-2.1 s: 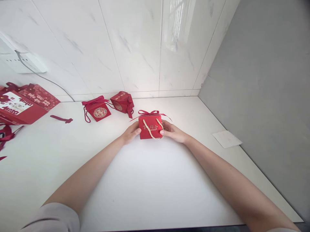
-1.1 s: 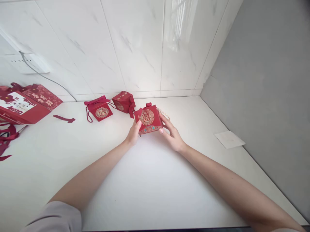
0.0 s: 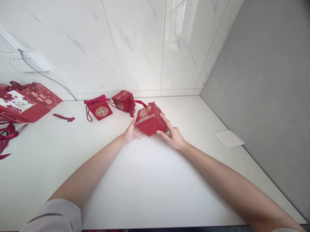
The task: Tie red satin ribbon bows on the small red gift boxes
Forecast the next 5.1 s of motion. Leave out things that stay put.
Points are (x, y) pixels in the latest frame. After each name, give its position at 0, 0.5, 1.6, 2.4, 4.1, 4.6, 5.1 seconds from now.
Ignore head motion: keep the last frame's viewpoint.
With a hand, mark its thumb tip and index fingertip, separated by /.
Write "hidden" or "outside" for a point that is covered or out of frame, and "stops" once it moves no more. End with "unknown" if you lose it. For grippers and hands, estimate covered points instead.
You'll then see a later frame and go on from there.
red gift box with gold cord handles: (150, 120) (150, 119) (152, 126) outside hidden hidden hidden
red gift box with red cord handles: (99, 109) (99, 109) (99, 109) (99, 109) (98, 109) (103, 109) (128, 118)
left hand: (136, 116)/(153, 121) (138, 115)/(152, 117) (147, 139)/(149, 119) (133, 131)/(135, 125) (95, 109)/(78, 105) (107, 114)/(92, 107) (134, 128)/(120, 114)
right hand: (158, 132)/(160, 114) (160, 130)/(161, 114) (161, 135)/(161, 121) outside unknown

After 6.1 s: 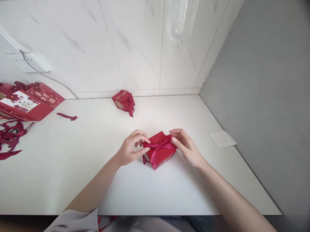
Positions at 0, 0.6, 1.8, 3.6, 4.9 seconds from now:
red gift box with red cord handles: (159, 150) (159, 145) (155, 145) (140, 130) (148, 128)
left hand: (148, 148)/(150, 144) (145, 151)/(143, 156) (142, 143)/(141, 145) (147, 144)/(137, 126) (138, 132)/(137, 132)
right hand: (173, 137)/(170, 133) (174, 144)/(171, 139) (171, 145)/(168, 143) (166, 150)/(164, 133) (157, 144)/(162, 121)

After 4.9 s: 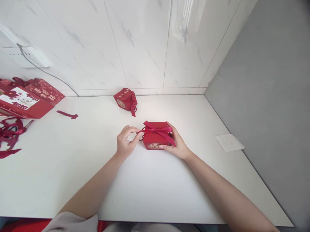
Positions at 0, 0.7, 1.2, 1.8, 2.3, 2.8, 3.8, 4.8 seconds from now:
red gift box with red cord handles: (157, 135) (155, 135) (152, 130) (152, 132) (152, 132) (152, 128) stops
right hand: (160, 147)/(167, 122) (163, 142)/(163, 122) (163, 138)/(165, 122) (163, 139)/(164, 124) (164, 140)/(164, 123) (161, 141)/(165, 122) (162, 138)/(159, 128) (161, 142)/(166, 121)

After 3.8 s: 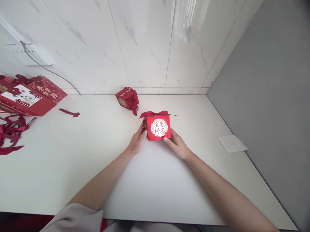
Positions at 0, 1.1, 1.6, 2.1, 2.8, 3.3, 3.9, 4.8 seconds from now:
red gift box with red cord handles: (157, 126) (156, 127) (157, 121) (157, 122) (159, 129) (159, 130) (161, 130) (162, 139)
left hand: (147, 130)/(146, 118) (146, 129)/(148, 123) (153, 135)/(145, 119) (155, 130)/(153, 115) (150, 124)/(156, 120) unknown
right hand: (164, 137)/(161, 127) (163, 141)/(168, 121) (169, 134)/(169, 129) (165, 136)/(168, 121) (167, 134)/(169, 119) (167, 135)/(170, 119) (175, 133)/(174, 119) (175, 134)/(174, 134)

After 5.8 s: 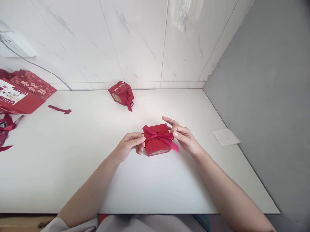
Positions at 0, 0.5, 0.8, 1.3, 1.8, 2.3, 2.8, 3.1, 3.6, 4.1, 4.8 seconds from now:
red gift box with red cord handles: (157, 140) (158, 141) (159, 141) (161, 143) (162, 144) (165, 145) (168, 145) (170, 146) (160, 145) (159, 145) (158, 144)
left hand: (146, 138)/(142, 147) (146, 138)/(143, 147) (145, 139)/(142, 147) (146, 145)/(141, 153) (150, 145)/(144, 154) (152, 151)/(145, 161) (158, 135)/(157, 134) (171, 142)/(169, 141) (154, 138)/(152, 134) (151, 146)/(145, 146) (149, 144)/(145, 148)
right hand: (172, 132)/(173, 141) (172, 129)/(174, 141) (172, 129)/(175, 142) (173, 128)/(173, 141) (173, 131)/(178, 142) (174, 131)/(181, 142) (178, 130)/(181, 140) (179, 130)/(182, 140) (178, 125)/(175, 128) (177, 138)/(184, 146) (174, 136)/(177, 151)

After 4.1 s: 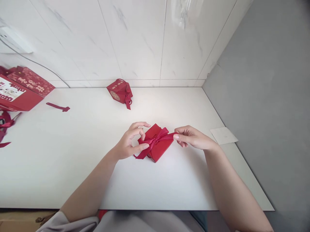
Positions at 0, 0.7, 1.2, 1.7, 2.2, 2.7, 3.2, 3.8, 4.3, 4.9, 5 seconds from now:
left hand: (147, 143)/(142, 143) (146, 141)/(142, 145) (142, 135)/(137, 142) (141, 132)/(136, 140) (142, 134)/(138, 143) (142, 134)/(135, 142) (144, 136)/(140, 147) (147, 137)/(141, 148) (145, 133)/(139, 146) stops
right hand: (173, 136)/(181, 144) (171, 134)/(174, 148) (168, 135)/(172, 146) (169, 134)/(174, 147) (172, 124)/(171, 140) (172, 139)/(175, 147) (170, 130)/(166, 135) (163, 136)/(167, 147) (163, 137)/(166, 149) (163, 137)/(170, 149) (163, 136)/(170, 149)

